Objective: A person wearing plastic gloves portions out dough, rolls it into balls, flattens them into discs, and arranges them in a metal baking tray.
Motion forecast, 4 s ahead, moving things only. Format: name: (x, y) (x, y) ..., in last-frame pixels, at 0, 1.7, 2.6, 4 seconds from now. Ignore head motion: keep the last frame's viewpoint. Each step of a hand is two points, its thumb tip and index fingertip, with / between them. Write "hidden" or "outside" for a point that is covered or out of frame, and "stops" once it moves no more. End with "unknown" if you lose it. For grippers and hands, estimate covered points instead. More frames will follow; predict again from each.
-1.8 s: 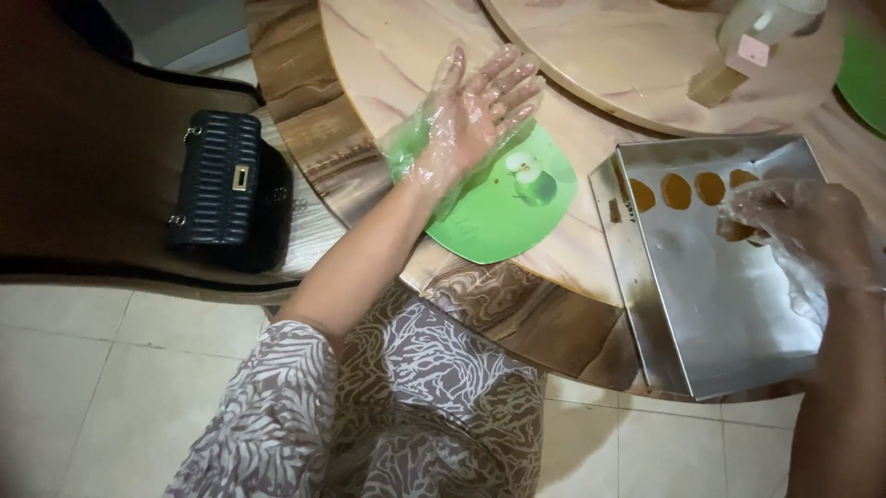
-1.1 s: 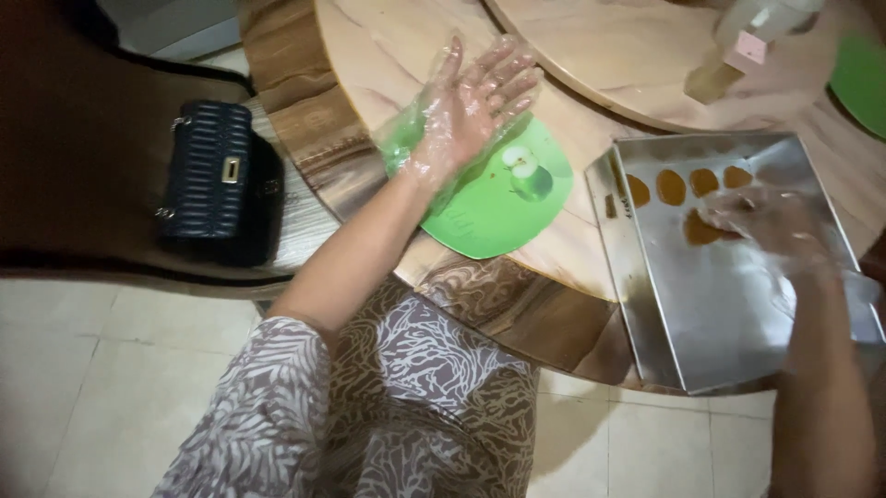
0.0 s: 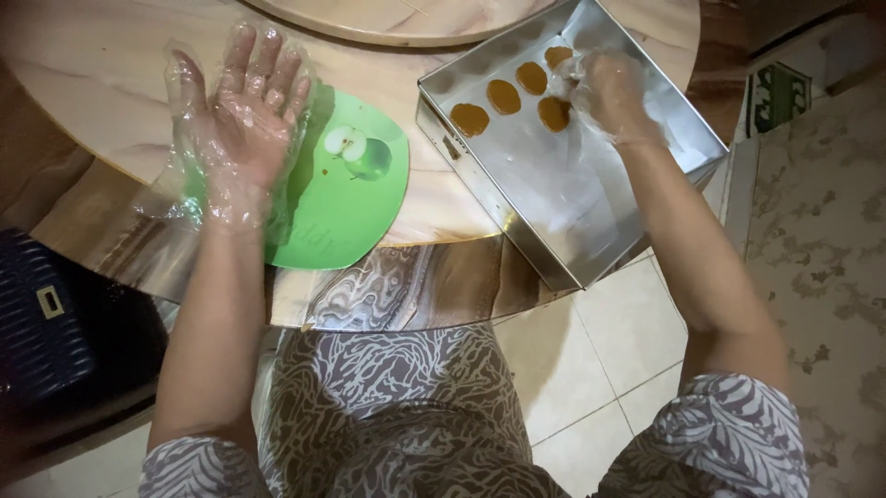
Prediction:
brown dough portion: hidden hidden (341, 127) (210, 106)
small brown dough lump: hidden (209, 234) (315, 199) (299, 200)
small brown dough lump: hidden (244, 131) (348, 155) (348, 155)
left hand: (178, 54)/(247, 33) (239, 242)/(201, 214) (266, 180)/(271, 145) (100, 61)/outside
right hand: (579, 90)/(558, 80) (226, 111)/(221, 123) (304, 91)/(315, 113) (318, 132)/(308, 121)

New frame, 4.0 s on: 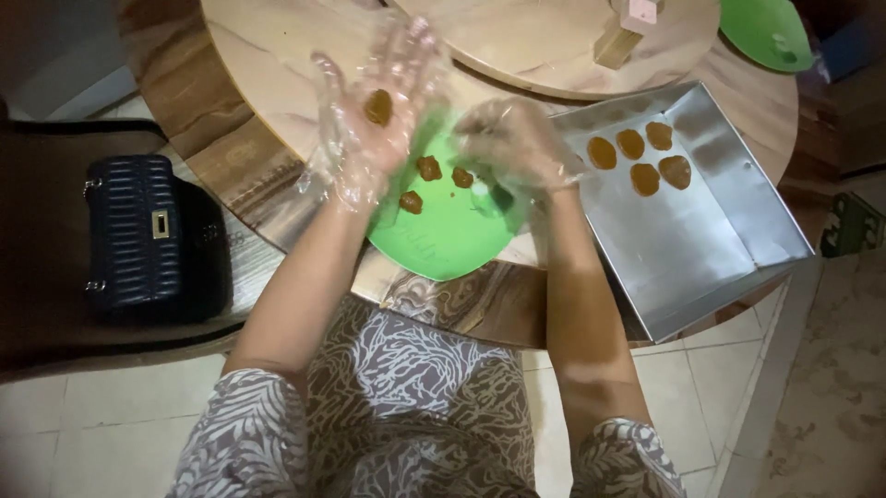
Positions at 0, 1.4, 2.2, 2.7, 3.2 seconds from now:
brown dough portion: (378, 107) (412, 131) (431, 138) (408, 129) hidden
left hand: (318, 53)/(393, 20) (363, 69)/(434, 103) (373, 67)/(455, 64) (354, 63)/(438, 49) (379, 68)/(463, 62)
right hand: (460, 149)/(453, 138) (406, 130)/(406, 104) (419, 122)/(416, 108) (421, 106)/(409, 99) (411, 114)/(422, 127)

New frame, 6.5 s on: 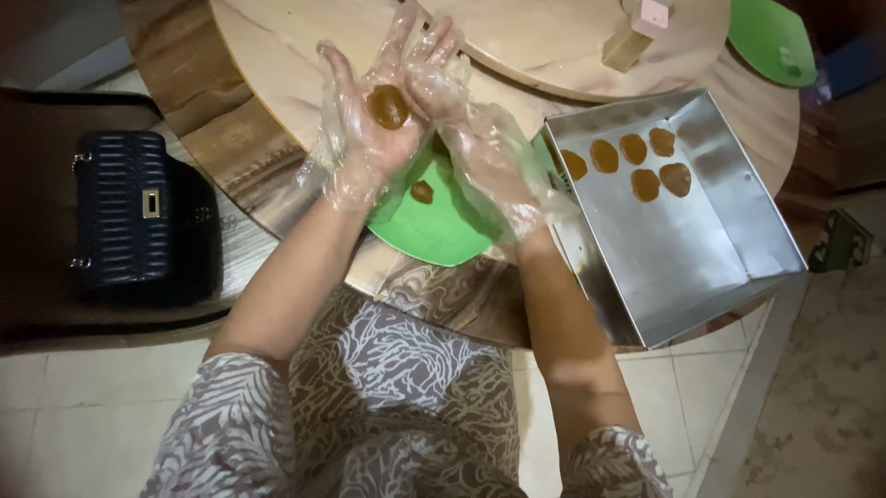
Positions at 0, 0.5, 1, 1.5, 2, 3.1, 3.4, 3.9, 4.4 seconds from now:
brown dough portion: (388, 107) (383, 112) (384, 107) (403, 122) (442, 126) (395, 124) (405, 128) (408, 125) hidden
left hand: (319, 46)/(409, 11) (325, 58)/(407, 16) (314, 48)/(402, 6) (342, 50)/(432, 25) (376, 51)/(456, 59) (321, 46)/(419, 17) (341, 54)/(436, 37) (340, 55)/(431, 37) (302, 50)/(389, 9)
right hand: (445, 123)/(419, 130) (423, 140)/(412, 120) (413, 82)/(384, 108) (421, 123)/(414, 116) (428, 120)/(429, 111) (405, 128)/(409, 98) (395, 132)/(399, 89) (399, 128)/(403, 85) (392, 150)/(389, 149)

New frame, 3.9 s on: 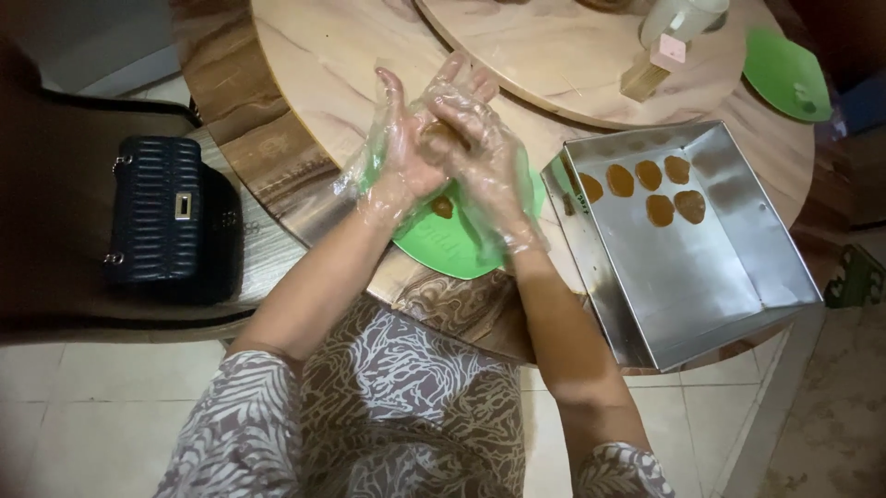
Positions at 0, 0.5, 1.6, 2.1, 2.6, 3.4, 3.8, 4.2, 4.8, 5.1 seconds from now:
brown dough portion: (436, 136) hidden (418, 129) (412, 131) (406, 133) (440, 147) (465, 135) (440, 134) (408, 132) (402, 131)
left hand: (376, 68)/(462, 55) (342, 62)/(424, 28) (350, 66)/(436, 34) (346, 65)/(428, 33) (342, 66)/(424, 32) (407, 65)/(475, 66) (393, 61)/(467, 64) (381, 64)/(459, 62) (341, 63)/(423, 29) (339, 64)/(419, 27)
right hand: (429, 138)/(435, 99) (420, 159)/(417, 158) (459, 132)/(437, 159) (416, 154)/(394, 119) (423, 157)/(407, 110) (437, 138)/(437, 114) (459, 122)/(455, 117) (426, 114)/(449, 86) (421, 145)/(398, 154) (412, 172)/(399, 108)

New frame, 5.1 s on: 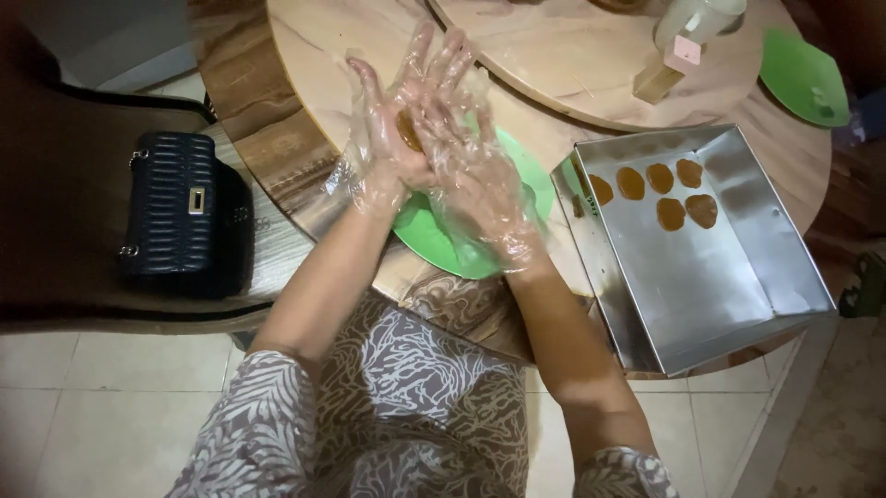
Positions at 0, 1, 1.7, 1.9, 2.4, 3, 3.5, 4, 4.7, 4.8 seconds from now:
right hand: (421, 172)/(409, 107) (442, 141)/(429, 133) (418, 152)/(399, 139) (451, 173)/(412, 108) (411, 165)/(386, 128) (454, 140)/(425, 109) (434, 143)/(417, 111) (423, 165)/(391, 127) (440, 148)/(427, 94) (433, 147)/(444, 90)

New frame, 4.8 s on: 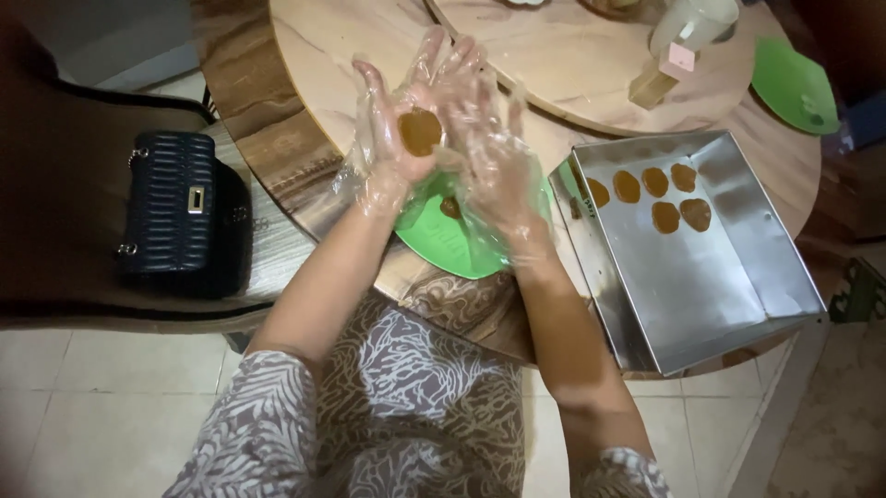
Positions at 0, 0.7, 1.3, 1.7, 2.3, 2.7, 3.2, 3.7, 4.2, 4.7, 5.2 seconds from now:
brown dough portion: (419, 131) hidden hidden (441, 150) (458, 154) (434, 127) (439, 130) (436, 139) (438, 132) (448, 131) hidden
left hand: (350, 68)/(437, 30) (351, 71)/(443, 35) (353, 67)/(439, 31) (396, 69)/(460, 48) (395, 68)/(468, 57) (375, 70)/(455, 53) (376, 66)/(466, 45) (387, 73)/(468, 51) (380, 69)/(465, 50) (389, 79)/(464, 51) (365, 72)/(442, 41)
right hand: (438, 149)/(450, 94) (424, 162)/(408, 112) (414, 167)/(415, 121) (443, 141)/(446, 126) (459, 132)/(463, 134) (463, 135)/(445, 145) (443, 144)/(442, 113) (436, 148)/(439, 120) (457, 119)/(444, 115) (428, 137)/(446, 104) (420, 159)/(416, 109)

